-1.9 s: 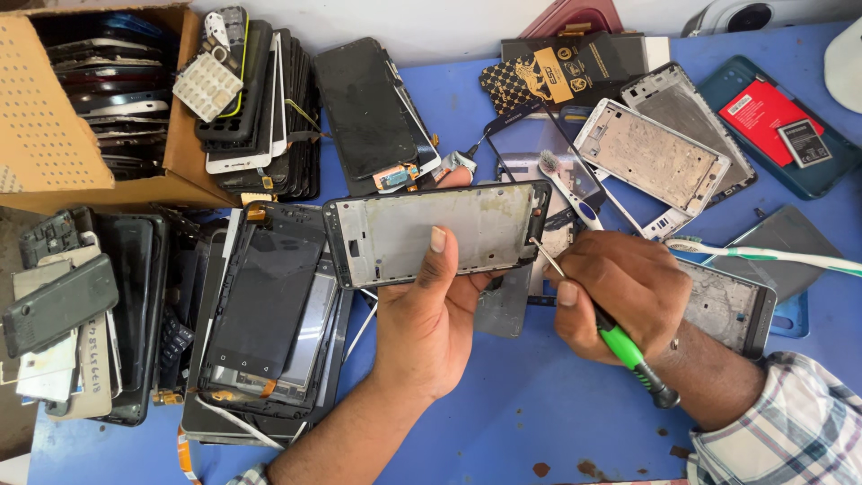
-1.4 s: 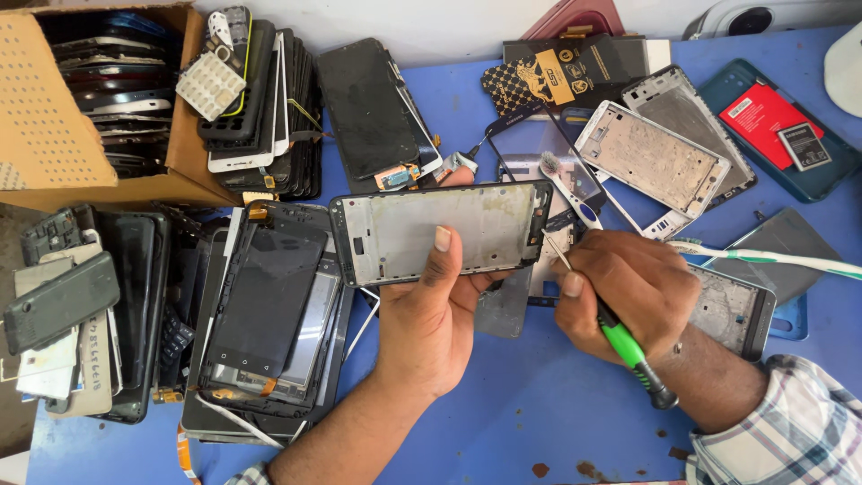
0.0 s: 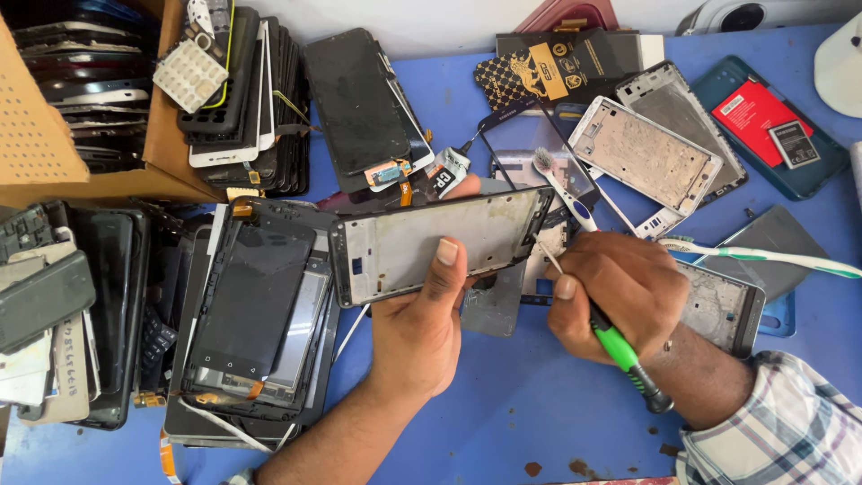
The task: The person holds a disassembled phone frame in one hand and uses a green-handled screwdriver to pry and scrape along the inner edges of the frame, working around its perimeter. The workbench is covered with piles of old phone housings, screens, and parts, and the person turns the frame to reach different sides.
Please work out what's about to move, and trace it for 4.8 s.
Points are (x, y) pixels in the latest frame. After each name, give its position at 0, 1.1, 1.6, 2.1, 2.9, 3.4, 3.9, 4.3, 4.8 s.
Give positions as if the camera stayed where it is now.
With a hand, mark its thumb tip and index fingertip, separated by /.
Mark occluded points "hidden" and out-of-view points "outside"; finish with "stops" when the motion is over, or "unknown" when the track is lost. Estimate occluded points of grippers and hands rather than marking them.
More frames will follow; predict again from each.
black phone frame with silver plate: (439, 244) (441, 241) (436, 234) (429, 215) (425, 213) (429, 198) stops
left hand: (450, 247)/(461, 194) (451, 236)/(451, 186) (455, 240)/(447, 206) (484, 246)/(485, 219) (474, 233)/(499, 220) (476, 233)/(503, 216) (476, 238)/(505, 223) (478, 236)/(508, 224) (469, 231)/(505, 222)
right hand: (566, 269)/(568, 275) (567, 256)/(567, 255) (560, 254)/(562, 254) (549, 270)/(553, 270) (546, 267)/(547, 267) (559, 253)/(557, 261) (565, 263)/(566, 277) (556, 273)/(559, 280) (556, 271)/(561, 286)

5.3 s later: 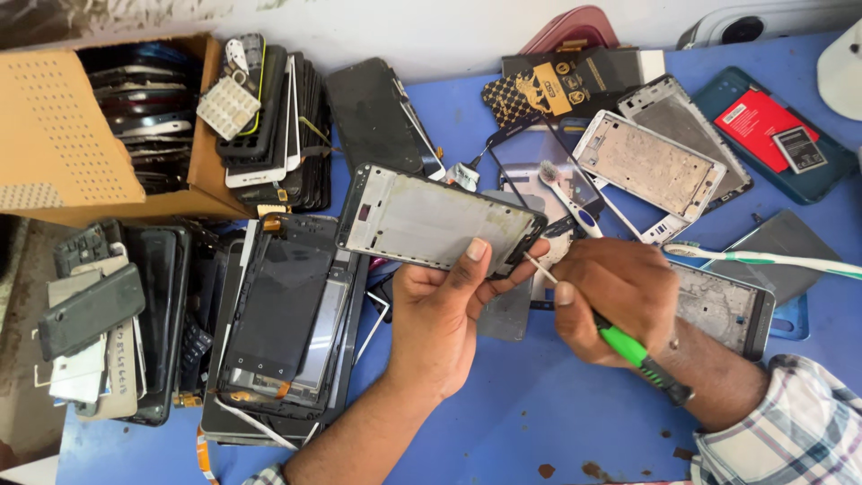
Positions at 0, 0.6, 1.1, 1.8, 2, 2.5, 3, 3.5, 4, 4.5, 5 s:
black phone frame with silver plate: (439, 225) (433, 219) (433, 219) (391, 231) (428, 234) (423, 209) (418, 208) (412, 202) (414, 205) stops
green-handled screwdriver: (618, 341) (603, 339) (605, 341) (592, 341) (543, 335) (537, 317) (541, 314) (517, 309) (515, 314) (530, 312) (531, 316)
left hand: (475, 241)/(507, 234) (471, 241)/(500, 239) (471, 243)/(501, 237) (473, 257)/(474, 253) (481, 243)/(501, 248) (481, 238)/(497, 245) (498, 252)/(510, 259) (454, 216)/(469, 222) (468, 228)/(482, 237) (473, 232)/(484, 241) (476, 236)/(486, 246)
right hand: (560, 279)/(562, 288) (554, 283)/(552, 283) (555, 283)/(555, 287) (541, 297)/(549, 295) (514, 305)/(521, 298) (509, 291)/(512, 280) (508, 292)/(519, 283) (503, 285)/(490, 258) (498, 284)/(487, 261) (502, 287)/(496, 260) (506, 287)/(501, 262)

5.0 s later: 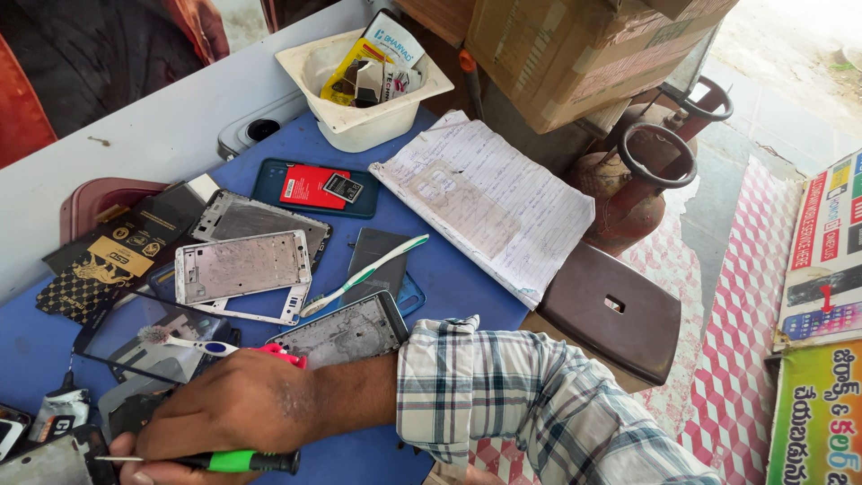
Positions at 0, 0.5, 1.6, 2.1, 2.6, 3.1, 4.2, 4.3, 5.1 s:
black phone frame with silver plate: (47, 466) (42, 472) outside outside outside outside outside outside outside
left hand: (151, 423)/(193, 410) (159, 422)/(204, 408) (60, 466)/(129, 434) (60, 473)/(132, 441) outside/(106, 443) (59, 477)/(140, 456) outside/(40, 472) outside/(34, 471) outside/(46, 472)
right hand: (173, 464)/(147, 450) (185, 463)/(158, 454) (161, 480)/(178, 462) (159, 484)/(182, 466) (155, 483)/(183, 463) outside/(191, 464) (159, 484)/(183, 468) (159, 481)/(182, 465) (164, 478)/(185, 463)

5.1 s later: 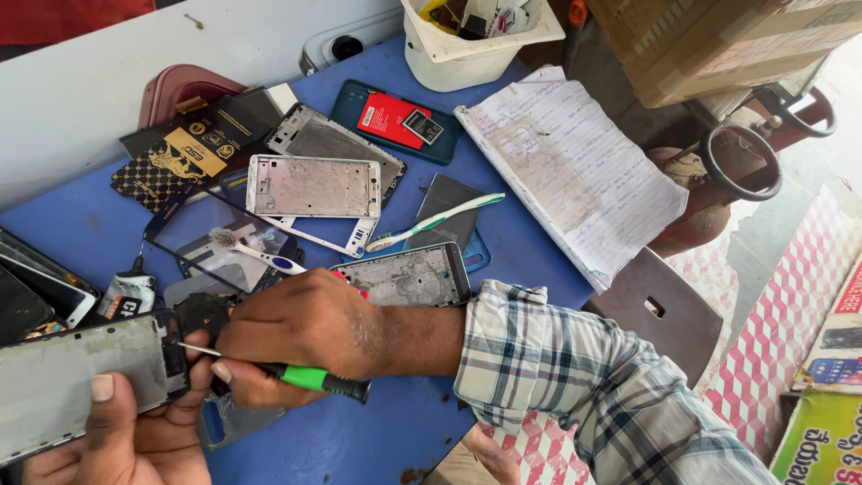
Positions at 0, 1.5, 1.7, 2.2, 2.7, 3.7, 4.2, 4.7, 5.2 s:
black phone frame with silver plate: (61, 392) (59, 371) (63, 367) (59, 363) stops
green-handled screwdriver: (296, 375) (310, 360) (307, 364) (307, 365) (312, 356) (311, 362) (314, 359) (316, 359) (316, 352)
left hand: (108, 370)/(114, 341) (119, 361)/(161, 333) (128, 360)/(168, 332) (120, 358)/(161, 328) (118, 353)/(156, 326) (115, 355)/(155, 324) (117, 356)/(156, 324) stops
right hand: (231, 372)/(251, 362) (238, 348)/(243, 348) (239, 347)/(248, 346) (240, 346)/(247, 344) (244, 338)/(241, 336) (240, 347)/(254, 347) (245, 342)/(252, 344) (245, 341)/(247, 343) (242, 334)/(245, 336)

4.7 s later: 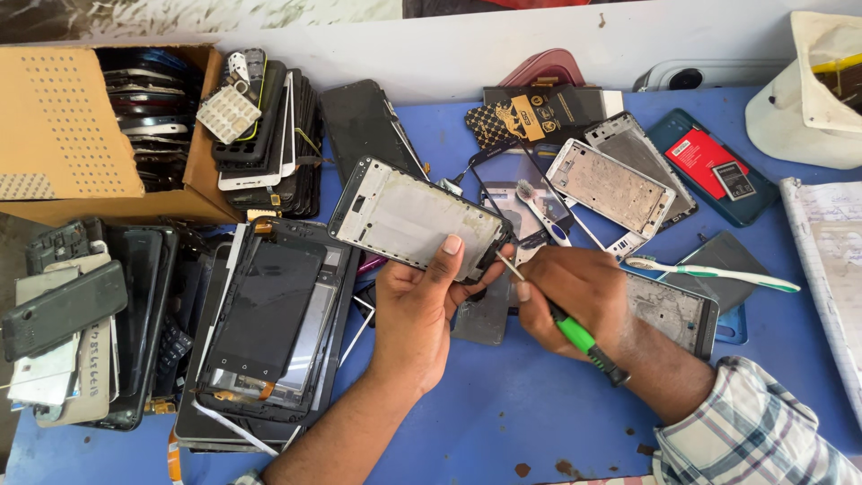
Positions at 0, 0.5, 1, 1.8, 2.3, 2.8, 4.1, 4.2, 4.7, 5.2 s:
black phone frame with silver plate: (418, 221) (420, 221) (418, 220) (416, 219) (417, 218) (420, 220) (428, 221) (436, 223) (445, 221) (433, 214)
green-handled screwdriver: (571, 330) (579, 325) (576, 327) (564, 334) (571, 336) (576, 325) (582, 314) (578, 318) (560, 304) (554, 309)
left hand: (453, 239)/(475, 232) (454, 238)/(476, 234) (452, 238)/(474, 232) (453, 237)/(472, 229) (453, 238)/(473, 229) (455, 239)/(477, 232) (465, 250)/(482, 240) (473, 250)/(489, 241) (473, 249)/(487, 240) (463, 241)/(479, 236)
right hand: (524, 281)/(524, 284) (529, 274)/(529, 277) (525, 279)/(530, 287) (517, 287)/(525, 293) (518, 291)/(525, 295) (525, 274)/(529, 278) (535, 259)/(538, 264) (529, 266)/(531, 263) (516, 262)/(527, 264) (511, 269)/(518, 270)

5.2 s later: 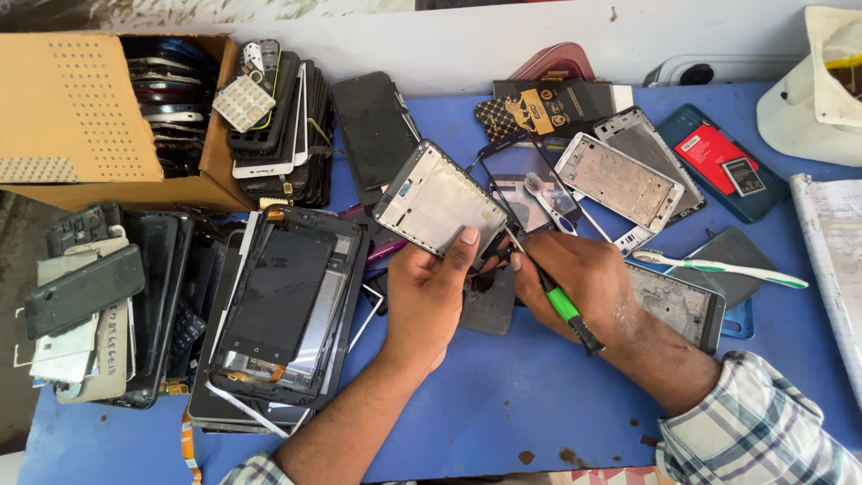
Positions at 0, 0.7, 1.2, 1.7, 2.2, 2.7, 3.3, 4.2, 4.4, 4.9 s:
black phone frame with silver plate: (440, 205) (463, 209) (447, 204) (436, 208) (437, 209) (439, 209) (444, 213) (444, 212) (443, 213) (429, 213)
green-handled screwdriver: (559, 299) (567, 289) (566, 287) (547, 319) (542, 332) (564, 322) (565, 329) (558, 332) (561, 332) (552, 330)
left hand: (470, 231)/(486, 227) (486, 239)/(502, 238) (469, 232)/(487, 230) (460, 230)/(484, 230) (460, 228)/(487, 223) (442, 221)/(481, 222) (448, 228)/(483, 229) (450, 229)/(484, 226) (449, 229)/(483, 225) (445, 230)/(479, 235)
right hand: (517, 260)/(524, 261) (520, 251)/(527, 246) (521, 249)/(533, 251) (499, 293)/(512, 289) (496, 306)/(509, 299) (510, 288)/(522, 281) (510, 293)/(518, 288) (503, 303)/(512, 292) (501, 299)/(514, 289) (504, 294)/(513, 281)

